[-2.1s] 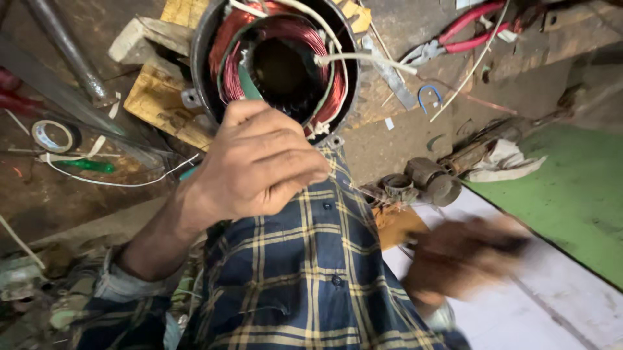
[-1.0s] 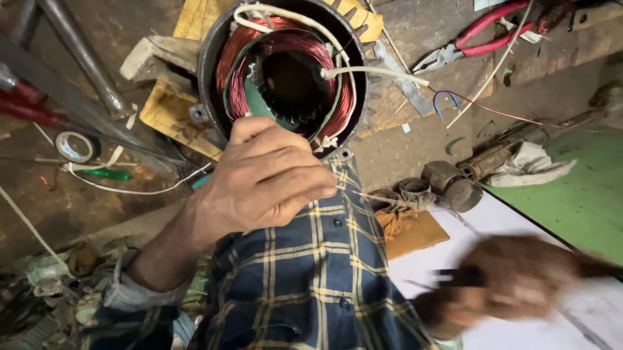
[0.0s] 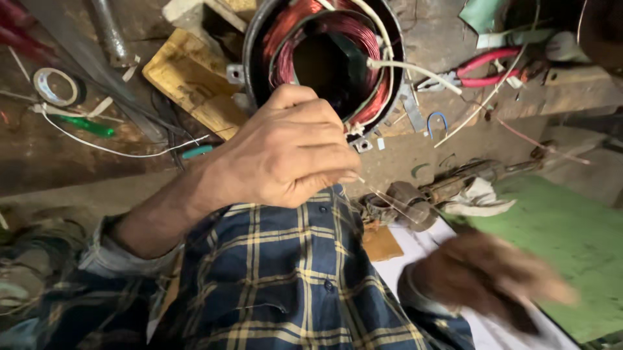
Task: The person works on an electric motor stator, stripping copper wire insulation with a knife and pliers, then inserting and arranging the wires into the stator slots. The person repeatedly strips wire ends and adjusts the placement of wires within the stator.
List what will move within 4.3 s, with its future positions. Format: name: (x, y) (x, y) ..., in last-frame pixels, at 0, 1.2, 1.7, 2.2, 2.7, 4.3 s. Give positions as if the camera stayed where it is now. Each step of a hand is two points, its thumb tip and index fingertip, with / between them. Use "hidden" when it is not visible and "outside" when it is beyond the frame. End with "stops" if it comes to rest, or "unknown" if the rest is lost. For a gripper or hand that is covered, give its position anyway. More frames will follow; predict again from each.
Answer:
flat dark knife blade: (501, 299) hidden (356, 181) (399, 260) (350, 194) (444, 195)
copper lead wire with white sleeve: (370, 187) (371, 188) (372, 202) (369, 186) (365, 179) (365, 193)
left hand: (356, 185)/(355, 169) (356, 183)/(350, 168) (346, 185)/(344, 170) (352, 182)/(350, 167) (344, 181)/(339, 168) (345, 186)/(340, 175)
right hand: (451, 261)/(518, 291) (453, 211)/(487, 189) (362, 206)/(368, 190) (418, 263)/(403, 243) (364, 199)/(345, 159) (395, 210)/(428, 202)

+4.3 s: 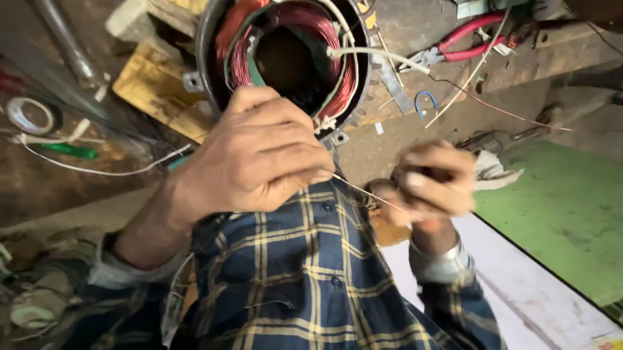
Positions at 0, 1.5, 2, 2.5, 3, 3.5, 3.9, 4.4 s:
flat dark knife blade: (433, 175) (546, 247) (343, 176) (483, 252) (336, 205) (407, 246) (336, 179) (465, 254)
copper lead wire with white sleeve: (349, 184) (353, 174) (357, 165) (354, 175) (355, 177) (340, 181) stops
left hand: (327, 179)/(320, 168) (338, 175)/(333, 158) (332, 165)/(330, 147) (340, 174)/(333, 159) (328, 172)/(325, 159) (327, 182)/(319, 171) (322, 177)/(316, 166) (327, 179)/(323, 171)
right hand: (386, 196)/(416, 185) (594, 249)/(567, 215) (354, 182)/(346, 144) (525, 258)/(526, 231) (361, 191)/(333, 157) (441, 242)/(439, 229) (339, 210)/(355, 172) (479, 246)/(482, 248)

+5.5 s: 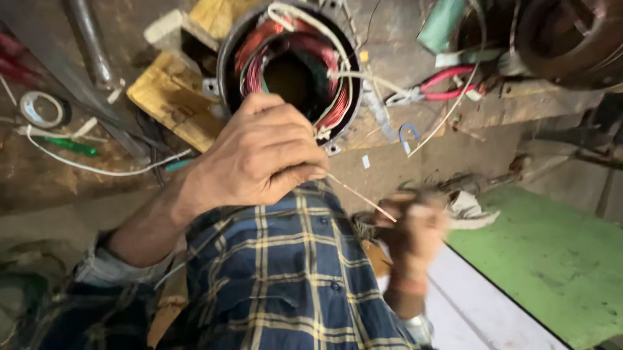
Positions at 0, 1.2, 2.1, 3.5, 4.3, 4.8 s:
flat dark knife blade: hidden (357, 178) (389, 186) (324, 190) (343, 186) (477, 178)
copper lead wire with white sleeve: (343, 185) (346, 186) (343, 187) (340, 190) (333, 198) (333, 190)
left hand: (326, 176)/(322, 163) (328, 175)/(324, 159) (327, 178)/(325, 165) (320, 176)/(316, 163) (310, 180)/(309, 166) (323, 219)/(313, 187)
right hand: (413, 214)/(413, 204) (349, 196)/(350, 169) (382, 201)/(370, 182) (348, 206)/(337, 193) (314, 195)/(334, 191) (521, 206)/(504, 143)

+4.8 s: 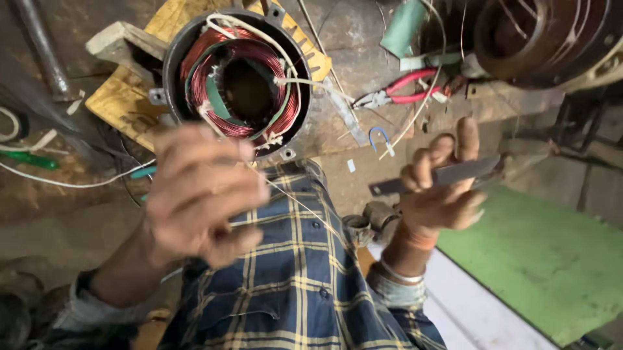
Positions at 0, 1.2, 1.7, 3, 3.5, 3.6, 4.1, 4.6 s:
motor stator with copper windings: (238, 84) (240, 70) (225, 62) stops
flat dark knife blade: (438, 176) hidden hidden (327, 217) (332, 211) (288, 121) (333, 125) (317, 126)
copper lead wire with white sleeve: (355, 103) (355, 103) (355, 103) (296, 155) (296, 142) (287, 137) (285, 144) (278, 154)
left hand: (272, 221)/(263, 190) (268, 116)/(213, 127) (88, 114)/(73, 67) (333, 258)/(333, 255) (343, 245)/(330, 235) (347, 244)/(333, 237) (334, 266)/(349, 265) (301, 279)/(322, 287)
right hand: (478, 201)/(461, 141) outside (324, 19)/(317, 13) (342, 191)/(337, 195) (352, 173)/(338, 173) (334, 144)/(326, 143) (324, 155)/(342, 158) (331, 165)/(324, 170)

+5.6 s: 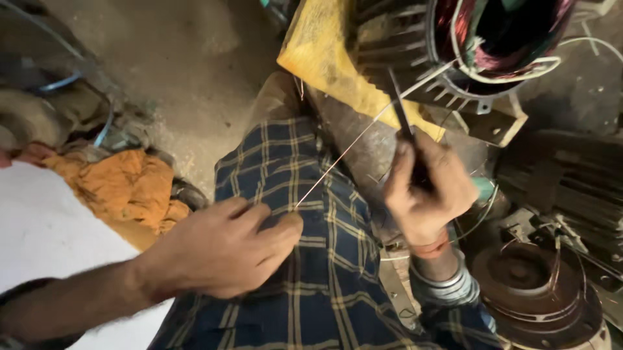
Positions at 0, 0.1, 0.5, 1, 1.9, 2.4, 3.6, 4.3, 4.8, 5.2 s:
flat dark knife blade: (405, 122) (434, 112) (452, 104) (479, 91) (309, 201) hidden hidden (419, 131) (378, 124) (386, 138)
copper lead wire with white sleeve: (366, 130) (374, 133) (362, 132) (374, 132) (363, 124) (359, 122) (361, 116) (378, 67) (350, 117) (354, 120)
left hand: (275, 251)/(276, 224) (281, 250)/(281, 230) (280, 242)/(281, 222) (288, 258)/(282, 237) (268, 193)/(254, 221) (263, 183)/(243, 219) (273, 193)/(274, 220) (284, 151)/(244, 97) (269, 196)/(264, 226) (269, 198)/(266, 227)
right hand: (415, 144)/(423, 134) (434, 140)/(446, 128) (373, 189)/(378, 191) (463, 123)/(482, 109) (339, 207)/(340, 206) (351, 185)/(342, 181) (362, 180)/(353, 168) (405, 164)/(419, 146) (359, 167)/(352, 166) (337, 172)/(334, 165)

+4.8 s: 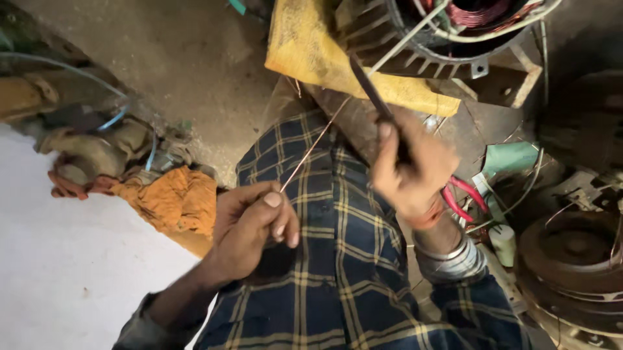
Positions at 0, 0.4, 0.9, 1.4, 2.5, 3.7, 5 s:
flat dark knife blade: (380, 105) (387, 119) (399, 141) (414, 168) (324, 193) (357, 143) (355, 106)
copper lead wire with white sleeve: (343, 105) (347, 107) (330, 114) (348, 109) (349, 107) (325, 36) (334, 97)
left hand: (274, 198)/(275, 228) (274, 201)/(277, 228) (266, 203)/(262, 229) (280, 207)/(261, 223) (279, 204)/(251, 215) (220, 122)/(196, 89) (246, 198)/(226, 239)
right hand: (367, 154)/(360, 155) (345, 163)/(343, 156) (361, 148)/(351, 137) (401, 145)/(400, 140) (352, 180)/(351, 191) (367, 174)/(371, 164) (357, 145)/(348, 131)

